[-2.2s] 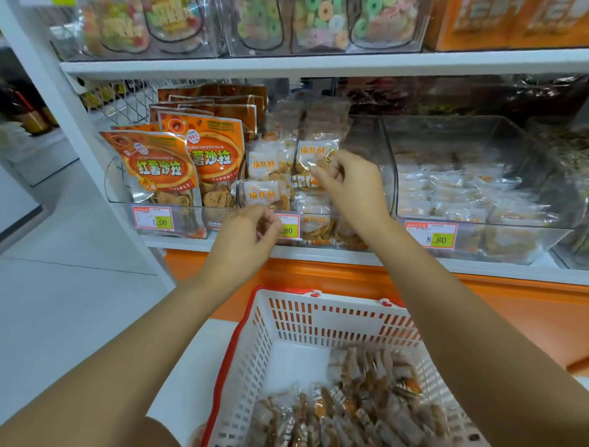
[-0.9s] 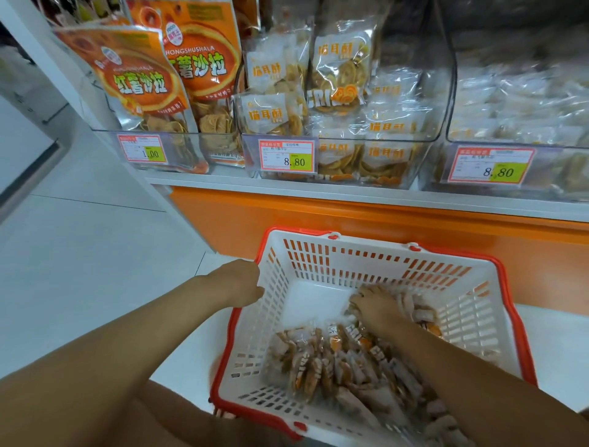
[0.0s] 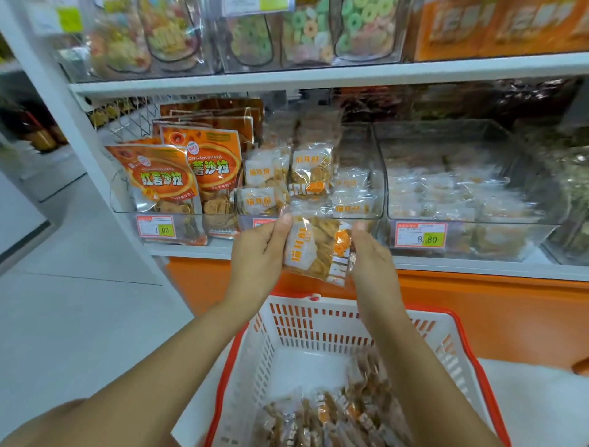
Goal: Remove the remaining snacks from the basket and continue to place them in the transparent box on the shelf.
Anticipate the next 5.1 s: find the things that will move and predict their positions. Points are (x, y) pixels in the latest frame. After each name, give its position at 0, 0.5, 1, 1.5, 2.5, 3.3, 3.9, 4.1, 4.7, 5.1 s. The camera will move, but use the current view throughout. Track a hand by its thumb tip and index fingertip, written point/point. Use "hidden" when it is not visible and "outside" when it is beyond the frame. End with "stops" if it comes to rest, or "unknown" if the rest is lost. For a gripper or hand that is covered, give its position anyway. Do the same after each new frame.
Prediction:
clear snack packet with white and orange label: (318, 247) (314, 189) (310, 172) (309, 171) (311, 164) stops
clear snack packet with white and orange label: hidden hidden hidden hidden (363, 363) (309, 313) (321, 260) (323, 258) (305, 183) (302, 191)
left hand: (288, 213)/(287, 251) (269, 180)/(276, 187) (269, 198)/(271, 185) (272, 206)/(276, 191) (238, 338)/(239, 347) (295, 321)/(274, 333) (295, 244)/(289, 259) (308, 233)/(303, 240) (277, 204)/(273, 178) (281, 222)/(285, 187)
right hand: (355, 221)/(332, 239) (318, 185)/(328, 194) (308, 175)/(329, 179) (312, 171)/(338, 152) (359, 369)/(349, 354) (320, 303)/(312, 315) (335, 271)/(331, 249) (327, 268)/(324, 246) (303, 182)/(323, 181) (303, 188)/(329, 184)

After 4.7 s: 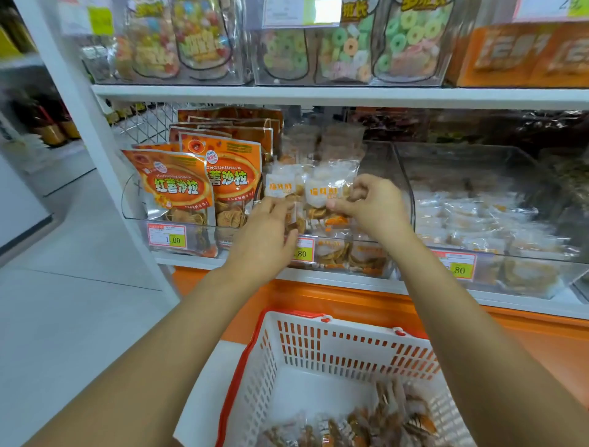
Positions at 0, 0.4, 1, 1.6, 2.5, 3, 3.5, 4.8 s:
clear snack packet with white and orange label: hidden hidden hidden outside (339, 328) (356, 290) (397, 267) (366, 142)
left hand: (296, 225)/(293, 197) (298, 243)/(304, 206) (291, 312)/(277, 329) (230, 387)/(226, 397) (320, 357)/(311, 354) (330, 251)/(331, 264) (404, 201)/(372, 234) (359, 160)/(361, 159)
right hand: (324, 203)/(345, 203) (323, 209)/(352, 207) (314, 327)/(330, 330) outside (359, 306)/(356, 322) (374, 325)/(372, 324) (413, 278)/(401, 276) (377, 146)/(376, 144)

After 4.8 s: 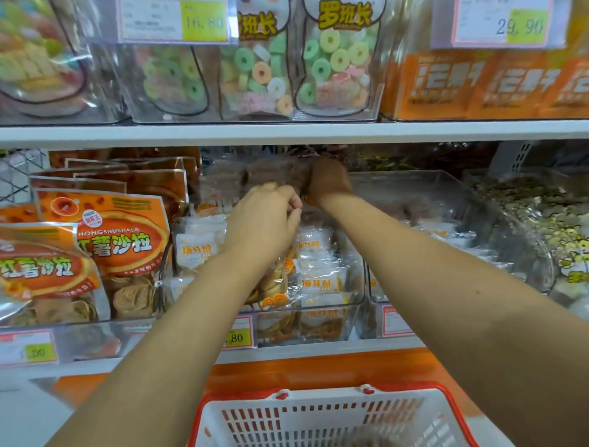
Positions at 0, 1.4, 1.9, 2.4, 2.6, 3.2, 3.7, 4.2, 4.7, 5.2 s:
clear snack packet with white and orange label: (302, 175) (312, 195) (312, 195) (312, 195) (312, 195) (312, 195) hidden hidden hidden hidden
clear snack packet with white and orange label: hidden hidden outside outside outside (313, 362) (336, 201) (316, 197) (303, 197) (309, 198)
left hand: (296, 202)/(298, 201) outside outside outside outside (293, 388)/(297, 398) (300, 266)/(290, 255) (292, 262)/(290, 253) (289, 257)/(289, 247) (300, 262)/(296, 255)
right hand: (314, 179)/(312, 176) outside outside outside outside (316, 377)/(319, 367) (336, 198)/(353, 196) (313, 189)/(327, 184) (313, 195)/(306, 189) (307, 204)/(313, 203)

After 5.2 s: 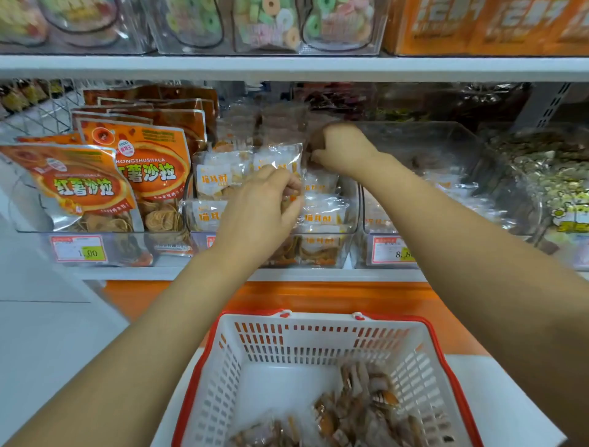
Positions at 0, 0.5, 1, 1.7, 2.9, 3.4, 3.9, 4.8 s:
clear snack packet with white and orange label: hidden hidden hidden (319, 381) (344, 149) (333, 137) (322, 152) (328, 150)
left hand: (303, 194)/(300, 188) (227, 356)/(220, 356) (185, 379)/(201, 370) (252, 364)/(240, 352) (296, 170)/(292, 185) (287, 178)/(285, 171) (289, 179)/(287, 171) (302, 261)/(284, 280)
right hand: (316, 149)/(322, 149) (310, 354)/(324, 353) (348, 389)/(335, 370) (317, 373)/(321, 376) (342, 167)/(345, 170) (333, 132)/(343, 137) (319, 126)/(324, 122) (313, 259)/(331, 273)

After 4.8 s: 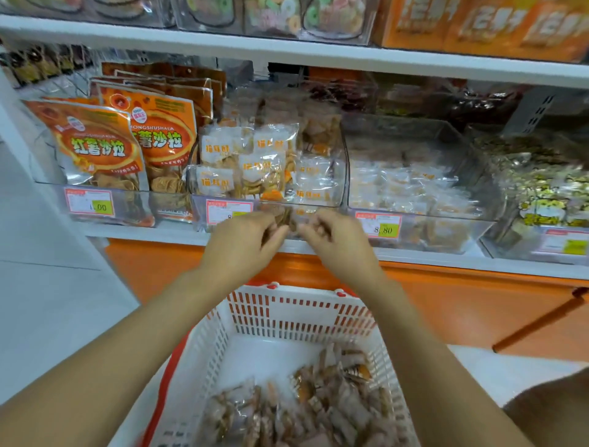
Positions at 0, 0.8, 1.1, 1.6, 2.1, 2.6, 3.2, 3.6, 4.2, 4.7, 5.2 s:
clear snack packet with white and orange label: hidden hidden (321, 364) (267, 317) (282, 285) (287, 258) (357, 177) (323, 133) (319, 134) stops
left hand: (288, 224)/(271, 239) (186, 334)/(192, 334) (189, 332)/(190, 337) (239, 297)/(240, 324) (239, 261)/(248, 275) (263, 206)/(251, 242) (292, 159)/(287, 157) (286, 170)/(285, 167) (287, 172)/(283, 169) (286, 174)/(281, 172) (279, 173)/(281, 165)
right hand: (299, 224)/(313, 237) (322, 372)/(323, 333) (318, 360)/(315, 361) (282, 310)/(281, 312) (301, 261)/(294, 270) (326, 240)/(322, 253) (356, 176)/(370, 194) (331, 128)/(335, 136) (340, 125)/(356, 94) (310, 158)/(331, 151) (312, 147)/(314, 150)

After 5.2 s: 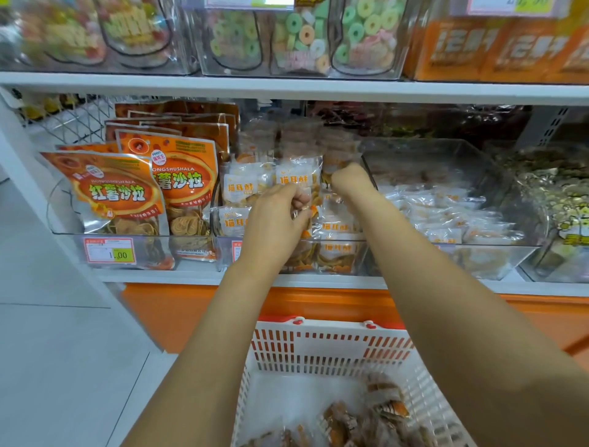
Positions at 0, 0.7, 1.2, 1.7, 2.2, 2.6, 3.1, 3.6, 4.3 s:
clear snack packet with white and orange label: (339, 166) (345, 177) (345, 177) (345, 177) (345, 177) (345, 177) (345, 177) hidden hidden
clear snack packet with white and orange label: hidden (392, 398) (380, 392) (380, 387) (351, 342) (378, 322) (406, 260) (357, 158) (340, 177)
left hand: (307, 209)/(308, 200) (250, 341)/(243, 360) (228, 355)/(218, 359) (235, 359)/(222, 363) (313, 325)/(322, 346) (332, 305)/(338, 331) (364, 209)/(349, 215) (313, 206)/(313, 188) (316, 209)/(315, 187)
right hand: (334, 177)/(335, 179) (354, 350)/(357, 354) (379, 412)/(375, 375) (380, 392)/(376, 373) (351, 323)/(341, 325) (385, 286)/(387, 325) (389, 264)/(404, 264) (347, 160)/(363, 160) (348, 174)/(346, 171)

